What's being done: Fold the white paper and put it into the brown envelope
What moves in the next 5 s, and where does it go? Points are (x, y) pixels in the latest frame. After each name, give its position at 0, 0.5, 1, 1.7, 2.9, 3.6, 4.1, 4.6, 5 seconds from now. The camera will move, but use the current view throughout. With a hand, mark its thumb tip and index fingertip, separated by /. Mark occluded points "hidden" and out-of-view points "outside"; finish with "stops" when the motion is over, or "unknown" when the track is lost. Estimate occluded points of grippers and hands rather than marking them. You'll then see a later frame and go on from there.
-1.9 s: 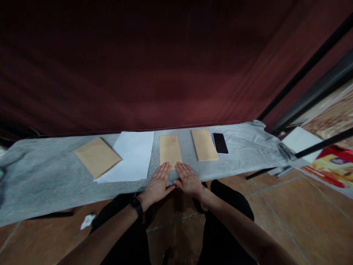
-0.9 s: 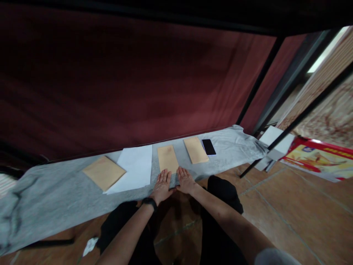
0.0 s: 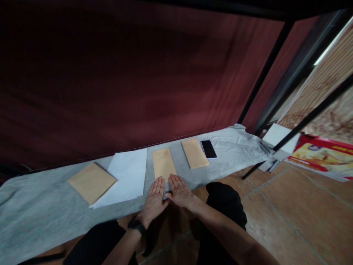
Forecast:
left hand: (167, 198)/(165, 181) (161, 187)/(163, 180) (165, 191)/(163, 183) (161, 180)/(157, 177) (162, 182)/(161, 178) (172, 155)/(173, 149) (174, 163)/(177, 156) (175, 182)/(177, 171) (177, 196)/(177, 185)
right hand: (166, 195)/(169, 179) (166, 190)/(168, 178) (167, 193)/(170, 179) (171, 184)/(170, 177) (166, 187)/(166, 176) (164, 191)/(166, 176) (166, 191)/(167, 177) (179, 180)/(177, 183) (168, 183)/(164, 178)

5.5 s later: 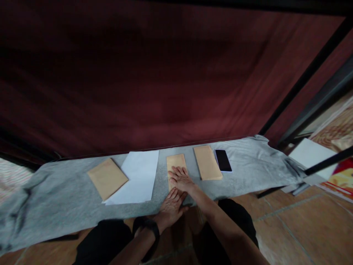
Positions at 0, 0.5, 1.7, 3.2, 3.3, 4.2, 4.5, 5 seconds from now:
left hand: (187, 210)/(187, 193) (187, 210)/(189, 191) (185, 205)/(186, 190) (178, 191)/(178, 198) (179, 193)/(180, 199) (181, 196)/(183, 184) (185, 177)/(185, 168) (187, 165)/(183, 157)
right hand: (172, 180)/(169, 173) (174, 163)/(176, 156) (192, 190)/(190, 186) (186, 187)/(185, 186) (188, 188)/(185, 185) (185, 204)/(182, 192) (184, 204)/(181, 190) (184, 202)/(181, 189)

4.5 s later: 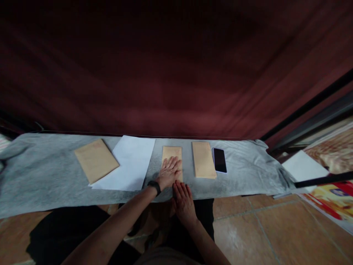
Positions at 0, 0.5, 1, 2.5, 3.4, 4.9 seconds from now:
left hand: (179, 172)/(181, 162) (183, 160)/(180, 150) (177, 178)/(180, 168) (167, 201)/(171, 185) (163, 184)/(163, 174) (171, 184)/(166, 184)
right hand: (175, 199)/(174, 185) (175, 197)/(174, 184) (174, 198)/(173, 186) (173, 198)/(173, 186) (173, 198)/(171, 187) (181, 185)/(179, 190)

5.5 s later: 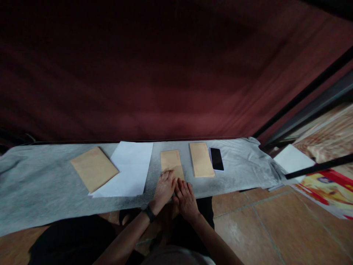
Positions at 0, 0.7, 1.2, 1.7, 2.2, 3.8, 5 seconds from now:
brown envelope: (172, 168) (172, 168) (172, 168) (172, 168) (164, 161) (171, 171) (178, 170)
left hand: (174, 180)/(174, 174) (180, 165)/(182, 158) (175, 193)/(177, 180) (171, 190)/(176, 180) (161, 172)/(165, 175) (176, 187)/(176, 183) (175, 190)/(172, 175)
right hand: (175, 197)/(174, 184) (174, 197)/(175, 183) (181, 193)/(178, 182) (183, 179)/(180, 179) (176, 180)/(174, 178) unknown

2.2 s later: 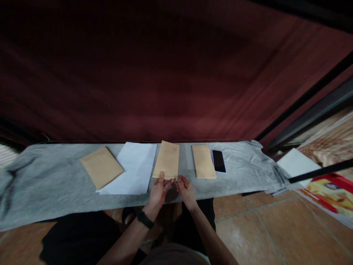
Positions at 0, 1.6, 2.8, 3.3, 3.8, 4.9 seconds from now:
brown envelope: (167, 160) (174, 170) (182, 169) (183, 168) (203, 160) (204, 162)
left hand: (164, 172)/(168, 174) (179, 187)/(178, 183) (177, 189)/(174, 175) (184, 186)/(182, 184) (176, 189)/(175, 188) (147, 192)/(145, 182)

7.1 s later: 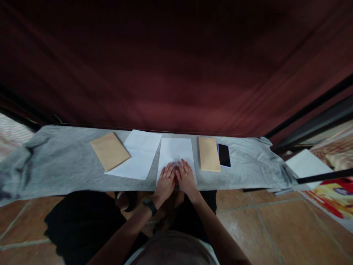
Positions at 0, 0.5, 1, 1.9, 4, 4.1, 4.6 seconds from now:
left hand: (172, 178)/(176, 168) (173, 166)/(173, 157) (178, 152)/(178, 145) (175, 150)/(171, 143) unknown
right hand: (179, 172)/(178, 163) (182, 167)/(182, 159) (179, 161)/(180, 152) (182, 144)/(186, 139) (195, 183)/(189, 179) (197, 185)/(191, 183) (193, 182)/(190, 179)

